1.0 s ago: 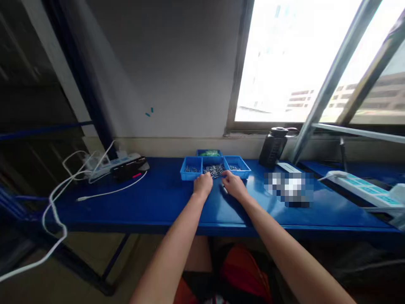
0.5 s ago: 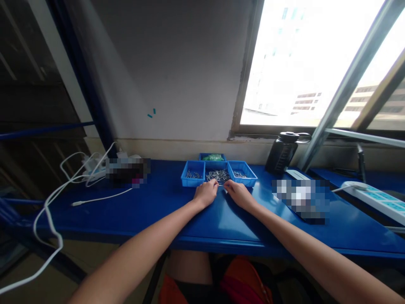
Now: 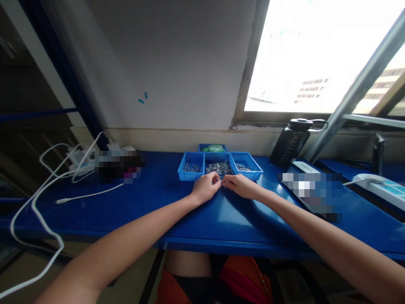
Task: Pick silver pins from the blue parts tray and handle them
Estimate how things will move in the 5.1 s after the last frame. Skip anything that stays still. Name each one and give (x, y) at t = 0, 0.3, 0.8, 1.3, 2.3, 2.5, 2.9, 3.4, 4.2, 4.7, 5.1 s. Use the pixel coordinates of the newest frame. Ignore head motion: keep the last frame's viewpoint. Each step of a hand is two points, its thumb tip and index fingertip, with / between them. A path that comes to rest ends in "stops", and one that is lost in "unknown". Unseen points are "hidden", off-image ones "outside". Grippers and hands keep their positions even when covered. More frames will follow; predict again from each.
left hand: (221, 181)/(220, 180) (224, 185)/(223, 184) (223, 188)/(224, 188) (222, 184)/(221, 188) (226, 184)/(228, 182) (226, 183)/(226, 183) (224, 187)/(220, 187) (220, 185)/(220, 184) (225, 179)/(226, 180) (224, 179)/(225, 179) (222, 184)/(223, 184)
right hand: (224, 184)/(223, 187) (223, 186)/(224, 188) (226, 186)/(224, 188) (229, 183)/(229, 186) (226, 182)/(229, 190) (226, 184)/(228, 189) (227, 185)/(227, 189) (229, 184)/(230, 185) (228, 175)/(231, 185) (227, 178)/(228, 185) (227, 182)/(228, 185)

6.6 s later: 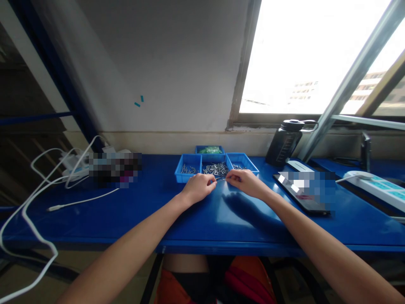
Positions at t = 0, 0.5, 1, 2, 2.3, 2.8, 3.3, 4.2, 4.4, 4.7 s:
thin silver pin: (221, 179) (234, 166) (244, 165) hidden hidden hidden hidden hidden hidden hidden
left hand: (216, 183)/(216, 185) (216, 184)/(214, 184) (219, 187)/(219, 183) (218, 187)/(217, 184) (217, 184)/(215, 184) (221, 187)/(215, 183) (217, 183)/(214, 184) (223, 182)/(223, 182) (222, 182)/(226, 180) (222, 184)/(221, 182)
right hand: (227, 180)/(226, 181) (236, 168)/(236, 171) (245, 165)/(245, 166) (236, 168)/(233, 167) (225, 186)/(220, 182) (225, 185)/(218, 183) (226, 186)/(219, 184) (226, 181)/(227, 189) (225, 181)/(229, 189) (224, 184)/(222, 187)

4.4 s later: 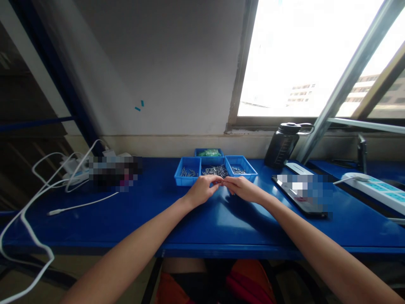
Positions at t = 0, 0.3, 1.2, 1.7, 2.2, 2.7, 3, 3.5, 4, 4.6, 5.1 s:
left hand: (221, 184)/(225, 182) (221, 187)/(221, 185) (218, 187)/(217, 189) (218, 182)/(214, 189) (221, 187)/(223, 186) (219, 191)/(220, 189) stops

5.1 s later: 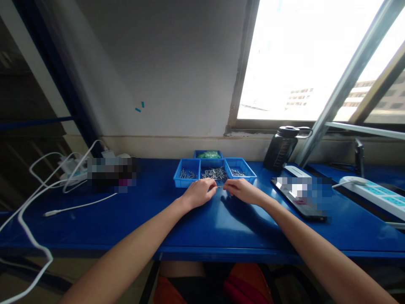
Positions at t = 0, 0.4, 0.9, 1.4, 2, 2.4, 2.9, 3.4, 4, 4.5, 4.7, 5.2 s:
thin silver pin: (220, 187) (220, 189) (220, 186) (233, 170) hidden hidden hidden hidden hidden hidden hidden hidden
right hand: (226, 187)/(224, 192) (224, 190)/(224, 192) (225, 185)/(227, 193) (236, 171)/(235, 173) (223, 187)/(217, 185) (220, 190)/(218, 183) (222, 190)/(218, 185) (221, 190)/(216, 185) (222, 191)/(216, 187) (224, 189)/(218, 188) (225, 189)/(216, 187) (221, 191)/(220, 190)

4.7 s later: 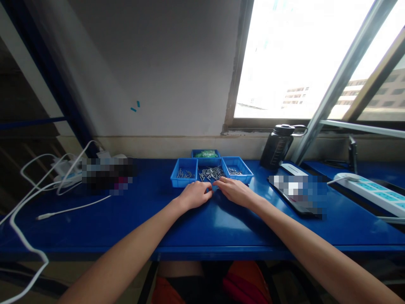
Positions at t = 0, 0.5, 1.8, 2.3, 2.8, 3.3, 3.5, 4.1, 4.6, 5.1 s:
thin silver pin: hidden (215, 190) (216, 181) (216, 187) (217, 188) (217, 188) (217, 191) (216, 187) (215, 189) (217, 185)
right hand: (223, 188)/(214, 186) (218, 190)/(217, 190) (221, 184)/(221, 189) (220, 190)/(219, 195) (219, 188)/(221, 196) (218, 190)/(217, 192) (219, 192)/(218, 193) (222, 186)/(222, 194) (222, 189)/(221, 192) (221, 186)/(219, 191)

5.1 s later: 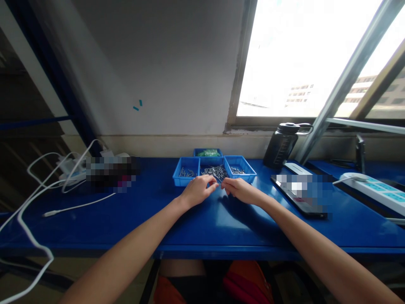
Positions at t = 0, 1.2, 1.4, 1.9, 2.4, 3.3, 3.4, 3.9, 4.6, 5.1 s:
right hand: (224, 185)/(222, 190) (226, 189)/(226, 189) (225, 187)/(225, 188) (225, 184)/(227, 190) (226, 185)/(225, 188) (224, 184)/(231, 194) (224, 184)/(230, 193) (225, 190)/(225, 189) stops

